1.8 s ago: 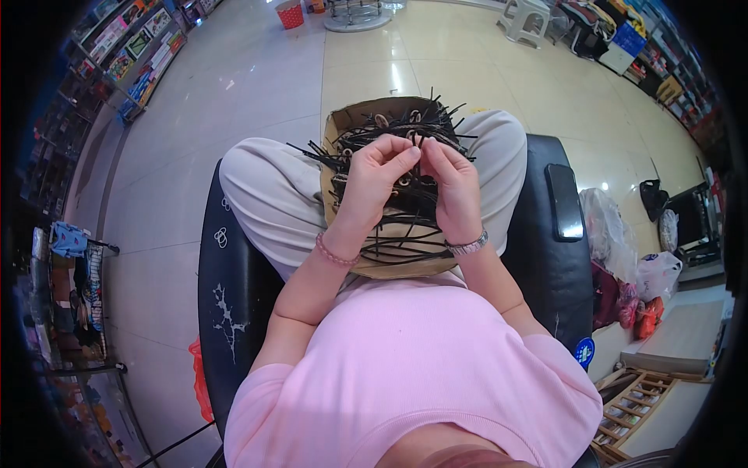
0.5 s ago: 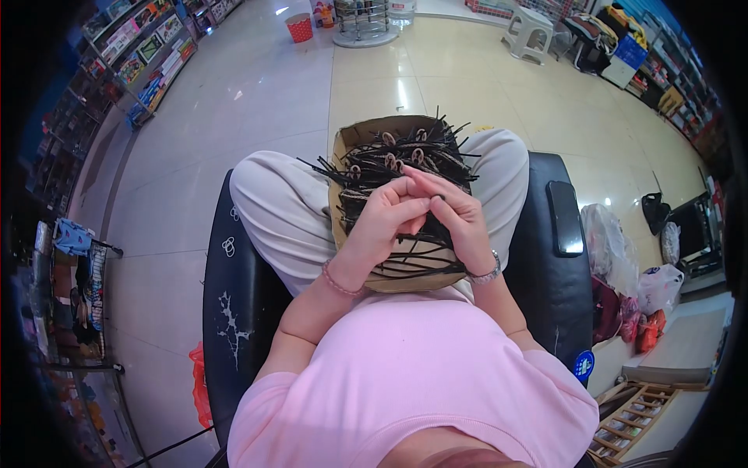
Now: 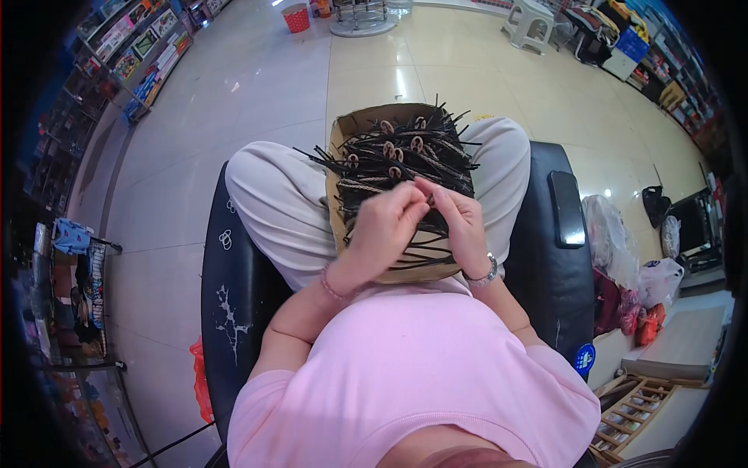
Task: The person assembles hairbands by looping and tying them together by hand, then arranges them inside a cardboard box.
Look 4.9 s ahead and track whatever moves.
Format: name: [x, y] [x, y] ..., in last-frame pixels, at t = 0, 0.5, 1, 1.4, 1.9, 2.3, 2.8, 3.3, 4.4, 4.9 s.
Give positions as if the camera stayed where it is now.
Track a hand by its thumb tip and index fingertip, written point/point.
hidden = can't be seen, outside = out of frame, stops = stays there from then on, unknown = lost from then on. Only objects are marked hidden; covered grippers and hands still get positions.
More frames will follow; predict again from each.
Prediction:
black and tan hairband cord bundle: [386, 131] [390, 126] [436, 163] [446, 167] [437, 177] [448, 180] [447, 188] [432, 192] [434, 193] [439, 196]
left hand: [421, 210]/[420, 210] [382, 119]/[384, 120] [426, 148]/[428, 151] [415, 161]/[414, 165] [425, 173]/[427, 175] [433, 188]/[441, 192] [421, 177]/[431, 173] [420, 185]/[422, 179] [426, 198]/[425, 184] [442, 202]/[439, 185]
right hand: [438, 191]/[420, 178] [461, 180]/[444, 172] [439, 172]/[437, 152] [445, 176]/[449, 154] [441, 189]/[445, 173] [451, 188]/[447, 177] [440, 187]/[436, 176] [425, 198]/[418, 194] [431, 199]/[428, 184] [438, 200]/[435, 188]

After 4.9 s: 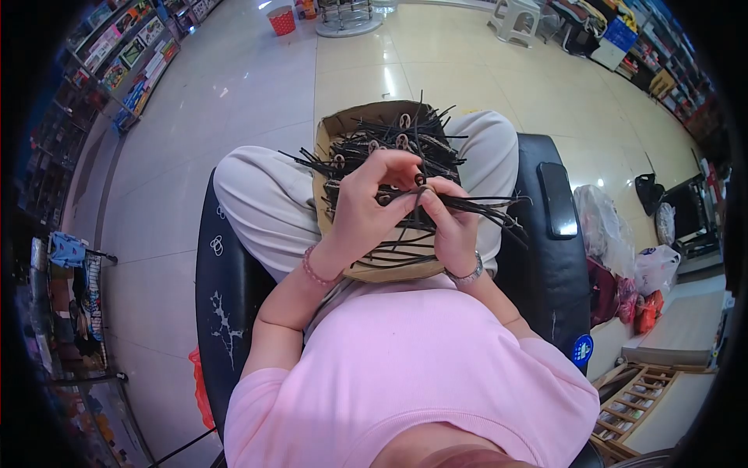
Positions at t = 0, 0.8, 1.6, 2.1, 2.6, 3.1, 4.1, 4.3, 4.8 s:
black and tan hairband cord bundle: [421, 192] [406, 200] [417, 197] [419, 197] [420, 195] [421, 195] [419, 197] [433, 196] [430, 192]
left hand: [425, 198]/[421, 182] [403, 175]/[417, 179] [397, 190]/[416, 171] [403, 195]/[425, 180] [402, 180]/[413, 169] [414, 179]/[420, 173] [408, 182]/[410, 179] [407, 201]/[412, 203] [407, 211]/[415, 203]
right hand: [422, 197]/[418, 185] [410, 210]/[402, 202] [419, 202]/[411, 192] [418, 201]/[411, 193] [419, 198]/[413, 191] [420, 193]/[417, 182] [422, 188]/[413, 186] [439, 179]/[429, 177] [440, 175]/[427, 174]

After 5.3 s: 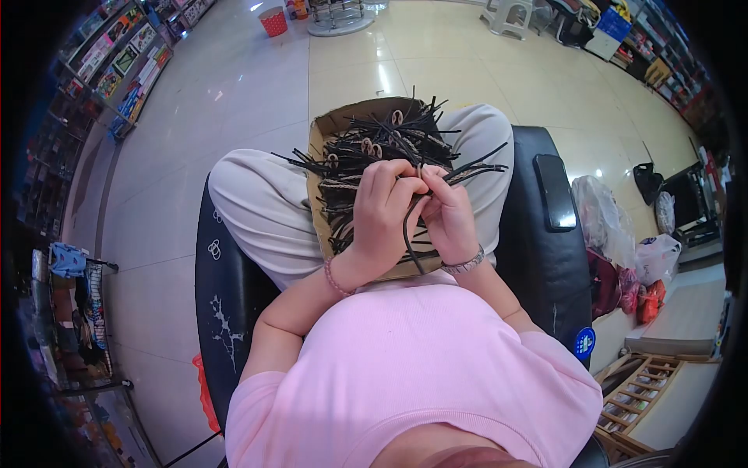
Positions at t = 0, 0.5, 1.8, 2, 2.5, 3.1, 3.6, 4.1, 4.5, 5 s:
black and tan hairband cord bundle: [423, 186] [420, 193] [410, 198] [406, 199] [401, 206] [397, 211] [416, 210] [414, 222] [417, 220] [405, 212]
left hand: [425, 197]/[427, 189] [414, 207]/[420, 198] [391, 177]/[395, 171] [395, 183]/[400, 178] [395, 176]/[400, 174] [395, 139]/[406, 130] [399, 213]/[406, 206] [387, 228]/[398, 225] [390, 220]/[402, 218] [385, 220]/[396, 213]
right hand: [428, 175]/[424, 174] [423, 178]/[419, 177] [412, 192]/[405, 196] [407, 196]/[402, 197] [402, 207]/[406, 189] [392, 219]/[381, 209] [397, 222]/[385, 212] [397, 238]/[377, 220] [400, 233]/[378, 206] [400, 220]/[387, 191]

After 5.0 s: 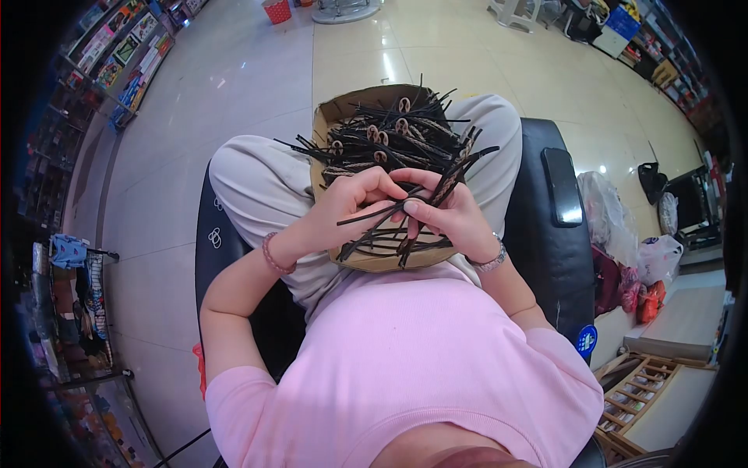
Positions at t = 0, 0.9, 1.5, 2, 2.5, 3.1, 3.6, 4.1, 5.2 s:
black and tan hairband cord bundle: [414, 202] [424, 209] [418, 193] [410, 189] [418, 192] [415, 187] [406, 199] [420, 173] [409, 191]
left hand: [392, 210]/[405, 203] [394, 215]/[410, 210] [391, 210]/[397, 200] [374, 175]/[385, 157] [408, 193]/[410, 182] [383, 182]/[387, 182] [367, 179]/[370, 173] [409, 176]/[413, 159] [387, 189]/[393, 185]
right hand: [409, 210]/[395, 180] [408, 220]/[393, 185] [421, 182]/[411, 157] [408, 194]/[405, 158] [410, 193]/[401, 165] [419, 183]/[410, 153] [411, 205]/[406, 151] [419, 180]/[423, 131] [414, 195]/[413, 153]

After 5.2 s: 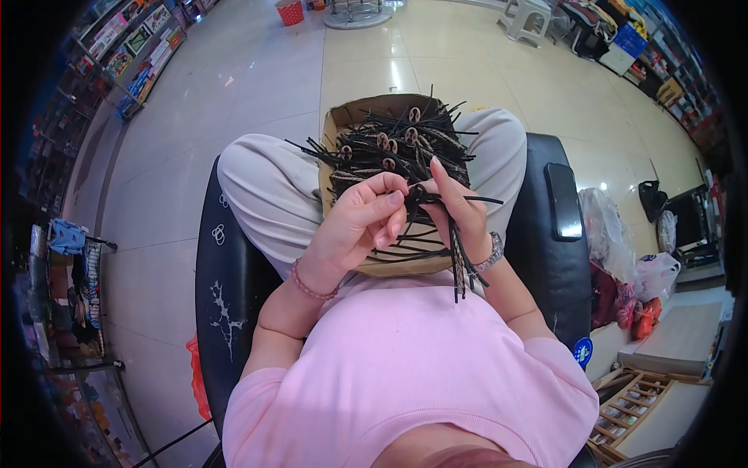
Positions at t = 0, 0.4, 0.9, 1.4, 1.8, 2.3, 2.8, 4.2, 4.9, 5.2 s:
black and tan hairband cord bundle: [420, 198] [420, 198] [417, 204] [411, 212] [410, 211] [418, 195] [416, 203] [408, 198] [406, 172] [411, 172]
left hand: [399, 194]/[405, 191] [402, 191]/[408, 188] [403, 186]/[411, 184] [391, 194]/[403, 191] [387, 192]/[395, 187] [398, 199]/[408, 183] [388, 202]/[403, 189] [394, 199]/[393, 197] [385, 169]/[385, 169] [354, 179]/[357, 183]
right hand: [423, 202]/[426, 162] [422, 206]/[416, 167] [422, 211]/[404, 173] [419, 221]/[391, 178] [417, 219]/[397, 175] [423, 201]/[412, 157] [417, 210]/[403, 164] [417, 201]/[409, 150] [426, 188]/[426, 136] [437, 184]/[432, 146]

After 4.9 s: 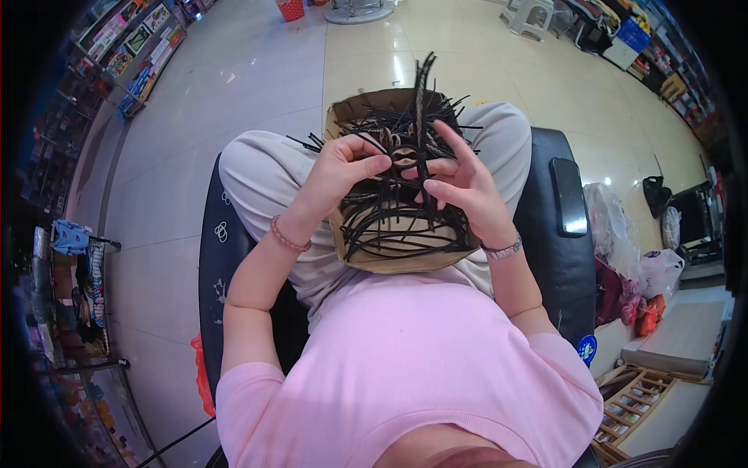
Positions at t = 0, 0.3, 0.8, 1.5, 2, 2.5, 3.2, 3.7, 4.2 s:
black and tan hairband cord bundle: [409, 167] [415, 167] [405, 194] [403, 235] [401, 240] [406, 242] [404, 248] stops
left hand: [388, 165]/[388, 165] [356, 175]/[360, 179] [395, 178]/[401, 170] [391, 235]/[393, 229] [393, 242]/[395, 235] [396, 250]/[398, 244] [395, 252]/[393, 245] [394, 261]/[396, 254] [396, 253]/[392, 245]
right hand: [430, 184]/[429, 131] [441, 179]/[435, 141] [433, 200]/[416, 161] [415, 233]/[415, 227] [414, 240]/[411, 237] [418, 244]/[416, 242] [415, 251]/[414, 243] [417, 260]/[414, 254] [413, 251]/[411, 247]

